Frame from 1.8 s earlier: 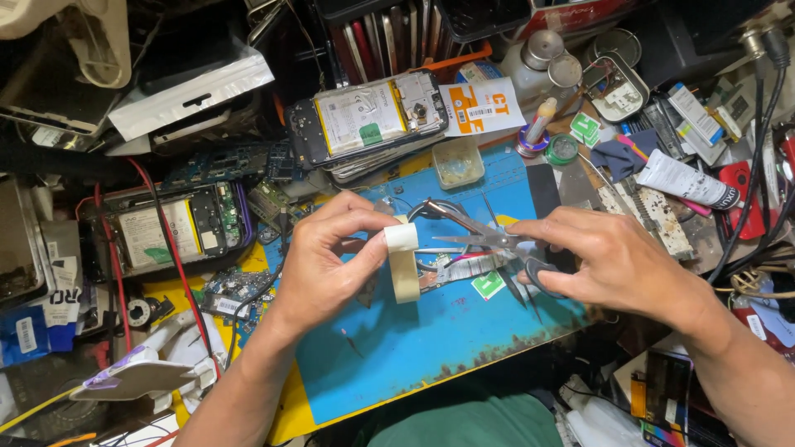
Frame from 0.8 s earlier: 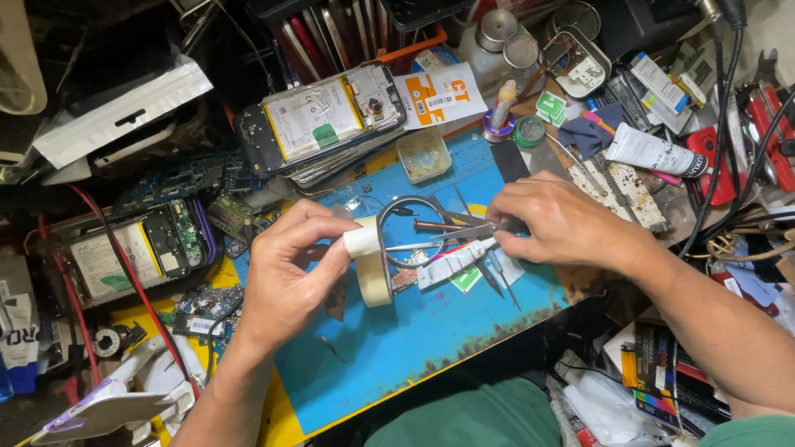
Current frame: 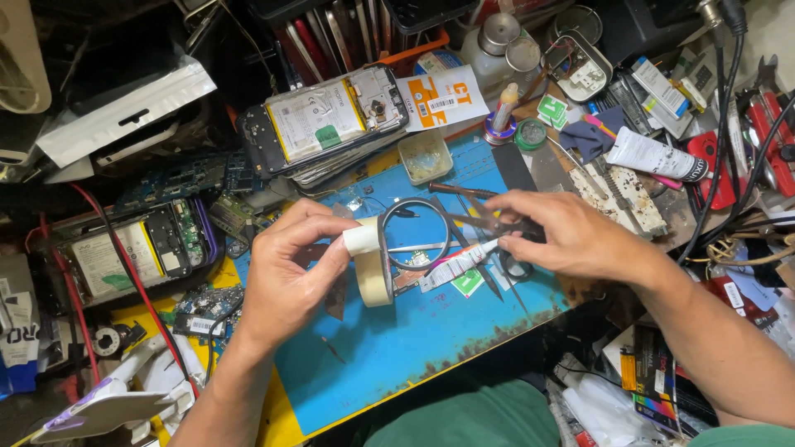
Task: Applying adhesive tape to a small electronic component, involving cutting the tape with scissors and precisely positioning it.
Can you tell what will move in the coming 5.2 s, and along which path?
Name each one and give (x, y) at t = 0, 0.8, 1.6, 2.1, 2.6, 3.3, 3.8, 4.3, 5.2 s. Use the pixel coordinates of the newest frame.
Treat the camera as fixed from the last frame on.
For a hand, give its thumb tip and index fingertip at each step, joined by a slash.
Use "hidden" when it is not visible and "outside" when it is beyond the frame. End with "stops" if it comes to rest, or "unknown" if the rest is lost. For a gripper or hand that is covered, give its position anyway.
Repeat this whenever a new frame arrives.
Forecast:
black-handled scissors: (499, 226) (489, 228) (455, 248) (442, 258) (445, 259) (433, 267) (453, 258) (546, 222) (586, 169)
roll of masking tape: (374, 266) (370, 267) (371, 267) (373, 273) (375, 282) (377, 285) (392, 285) (401, 284) (419, 289)
flat metal blade: (337, 296) (335, 294) hidden hidden (356, 312) (369, 309) (367, 306) (386, 297) (397, 307)
piece of masking tape: (361, 240) (362, 239) (371, 252) (379, 264) (380, 263) (381, 260) (354, 257) (364, 247) (382, 259)
left hand: (350, 241)/(362, 232) (351, 241)/(363, 235) (358, 250)/(373, 241) (366, 259)/(381, 251) (367, 261)/(381, 252) (369, 257)/(384, 249) (348, 258)/(370, 262) (363, 248)/(382, 248) (383, 258)/(406, 257)
right hand: (506, 242)/(486, 209) (524, 253)/(502, 210) (493, 266)/(472, 228) (478, 282)/(447, 238) (486, 285)/(463, 243) (478, 286)/(448, 254) (493, 276)/(464, 242) (546, 250)/(551, 199) (602, 201)/(592, 165)

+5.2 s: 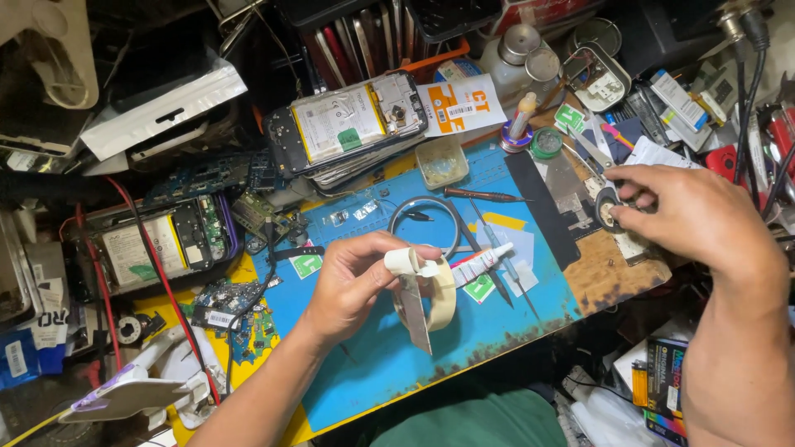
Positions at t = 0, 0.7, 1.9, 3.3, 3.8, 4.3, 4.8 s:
roll of masking tape: (435, 292) (456, 290) (448, 290) stops
flat metal blade: (414, 308) (410, 284) (387, 244) (389, 244) (388, 244) (393, 225) (406, 218)
piece of masking tape: (400, 261) (400, 241) (398, 237) (400, 234) (399, 232) (406, 225) (415, 231)
left hand: (402, 259)/(423, 260) (399, 243)/(409, 239) (375, 224)/(374, 188) (373, 224)/(377, 187) (374, 224)/(374, 195) (396, 242)/(396, 226) (397, 240)/(405, 239)
right hand: (620, 213)/(610, 176) (476, 289)/(483, 259) (402, 246)/(393, 218) (403, 241)/(395, 212) (403, 241)/(395, 211) (409, 230)/(406, 181) (414, 204)/(419, 210)

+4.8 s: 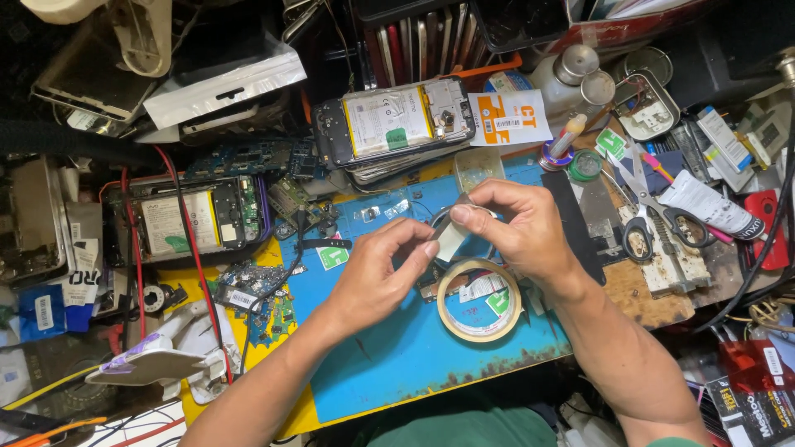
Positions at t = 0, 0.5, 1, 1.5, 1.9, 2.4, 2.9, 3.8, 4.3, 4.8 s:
flat metal blade: (445, 223) (443, 212) (447, 221) (411, 215) (409, 217) (398, 208) (419, 227) (437, 231) (433, 240) (436, 245)
piece of masking tape: (452, 237) (451, 222) (452, 218) (426, 210) (423, 212) (408, 210) (427, 230) (438, 230) (433, 241) (436, 247)
left hand: (433, 244)/(440, 244) (419, 232)/(434, 233) (377, 203)/(426, 201) (403, 215)/(412, 216) (404, 213)/(412, 215) (386, 202)/(404, 197) (418, 227)/(433, 227) (417, 238)/(424, 226) (425, 249)/(434, 242) (428, 250)/(439, 246)
right hand: (455, 210)/(458, 217) (471, 191)/(463, 176) (457, 224)/(453, 220) (446, 228)/(441, 215) (448, 226)/(436, 210) (435, 236)/(420, 225) (436, 230)/(436, 237) (455, 224)/(453, 212) (440, 232)/(436, 224) (441, 235)/(436, 237)

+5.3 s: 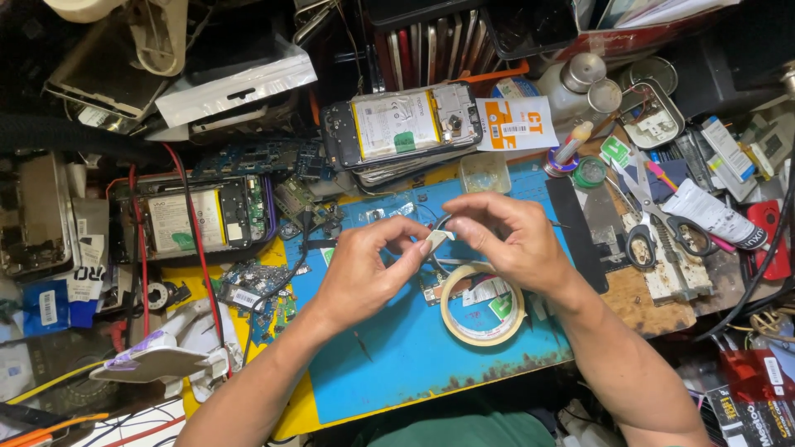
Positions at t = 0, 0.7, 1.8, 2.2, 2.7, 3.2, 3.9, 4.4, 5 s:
roll of masking tape: (482, 304) (482, 304) (482, 304) (482, 304) (482, 304) (482, 304) (492, 301) (446, 283) (430, 279)
flat metal blade: (435, 238) (436, 243) (415, 251) (428, 217) (410, 224) (405, 226) (417, 221) (411, 219) (392, 206)
piece of masking tape: (435, 240) (436, 243) (429, 235) (433, 221) (420, 238) (412, 237) (411, 231) (408, 226) (388, 214)
left hand: (425, 245)/(434, 240) (433, 247)/(441, 241) (417, 246)/(419, 253) (427, 242)/(426, 223) (407, 217)/(409, 239) (421, 223)/(424, 244) (417, 238)/(421, 258) (403, 229)/(416, 253) (383, 217)/(398, 238)
right hand: (458, 223)/(445, 212) (452, 233)/(444, 230) (442, 243)/(434, 206) (450, 235)/(444, 234) (437, 248)/(434, 259) (437, 248)/(435, 266) (496, 276)/(495, 262) (445, 288)/(447, 266) (471, 280)/(461, 285)

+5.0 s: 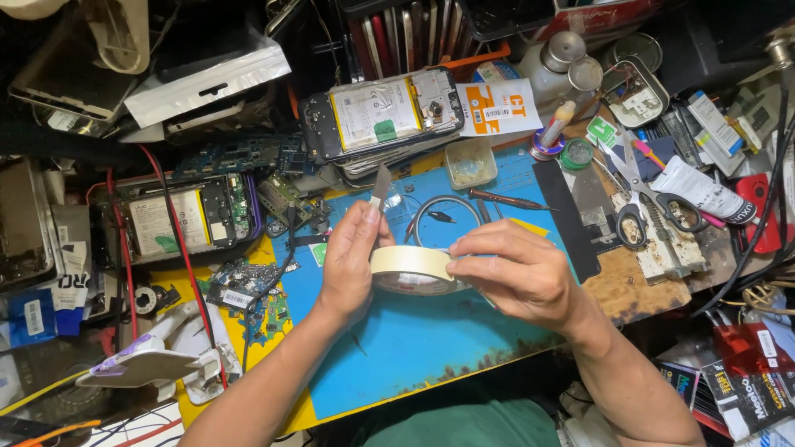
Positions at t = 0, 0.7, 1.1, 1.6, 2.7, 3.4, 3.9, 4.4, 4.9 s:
roll of masking tape: (416, 269) (407, 293) (403, 281) (421, 285) (454, 286) (411, 265) (408, 265) (403, 265) (397, 274)
flat metal blade: (378, 199) (377, 197) (360, 190) (356, 201) (391, 268) (366, 258) (362, 251) (353, 242) (356, 239)
piece of masking tape: (374, 206) (373, 204) (357, 196) (355, 211) hidden hidden hidden hidden hidden
piece of masking tape: hidden hidden (451, 286) (501, 319) hidden (418, 237) (400, 253) (391, 241) (394, 238)
left hand: (369, 210)/(385, 230) (369, 209)/(388, 231) (353, 199)/(374, 219) (359, 221)/(377, 238) (418, 263)/(442, 264) (410, 260)/(411, 259) (402, 251)/(406, 240) (389, 241)/(394, 234) (391, 237)/(397, 229)
right hand: (457, 269)/(448, 274) (439, 284)/(439, 277) (466, 291)/(462, 283) (543, 336)/(550, 330) (477, 288)/(467, 276) (442, 221)/(443, 179) (562, 229)/(560, 213) (647, 232)/(671, 186) (654, 232)/(659, 181)

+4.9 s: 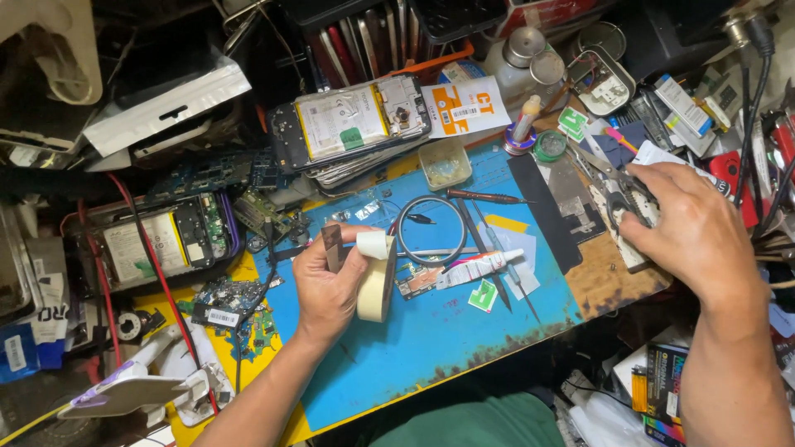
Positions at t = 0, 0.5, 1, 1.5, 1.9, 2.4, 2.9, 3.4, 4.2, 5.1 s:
black-handled scissors: (614, 186) (634, 174) (523, 256) (467, 281) (451, 285) (453, 279) (497, 241) (519, 226) stops
roll of masking tape: (376, 281) (381, 282) (381, 285) (387, 286) (390, 286) (394, 282) (439, 283) stops
flat metal blade: (333, 248) (341, 254) (346, 262) (374, 281) (390, 293) (383, 292) (399, 290) (378, 247) (352, 231) (346, 231)
piece of masking tape: hidden hidden hidden hidden hidden hidden hidden (372, 257) (350, 244) (347, 250)
piece of masking tape: (371, 245) (381, 249) (385, 255) (404, 267) (412, 271) (402, 270) (439, 296) (410, 251) (401, 214) (418, 262)
left hand: (367, 243)/(374, 234) (374, 245)/(384, 238) (376, 254)/(386, 244) (395, 271)/(397, 252) (400, 274)/(400, 253) (390, 268)/(390, 250) (423, 291)/(439, 282) (407, 260)/(416, 254) (336, 218)/(384, 209) (343, 221)/(369, 197)
right hand: (632, 217)/(633, 166) (632, 213)/(646, 156) (550, 300)/(536, 246) (490, 306)/(463, 266) (470, 306)/(442, 269) (473, 305)/(449, 255) (516, 277)/(506, 234) (544, 274)/(529, 219) (406, 194)/(396, 187) (430, 262)/(390, 213)

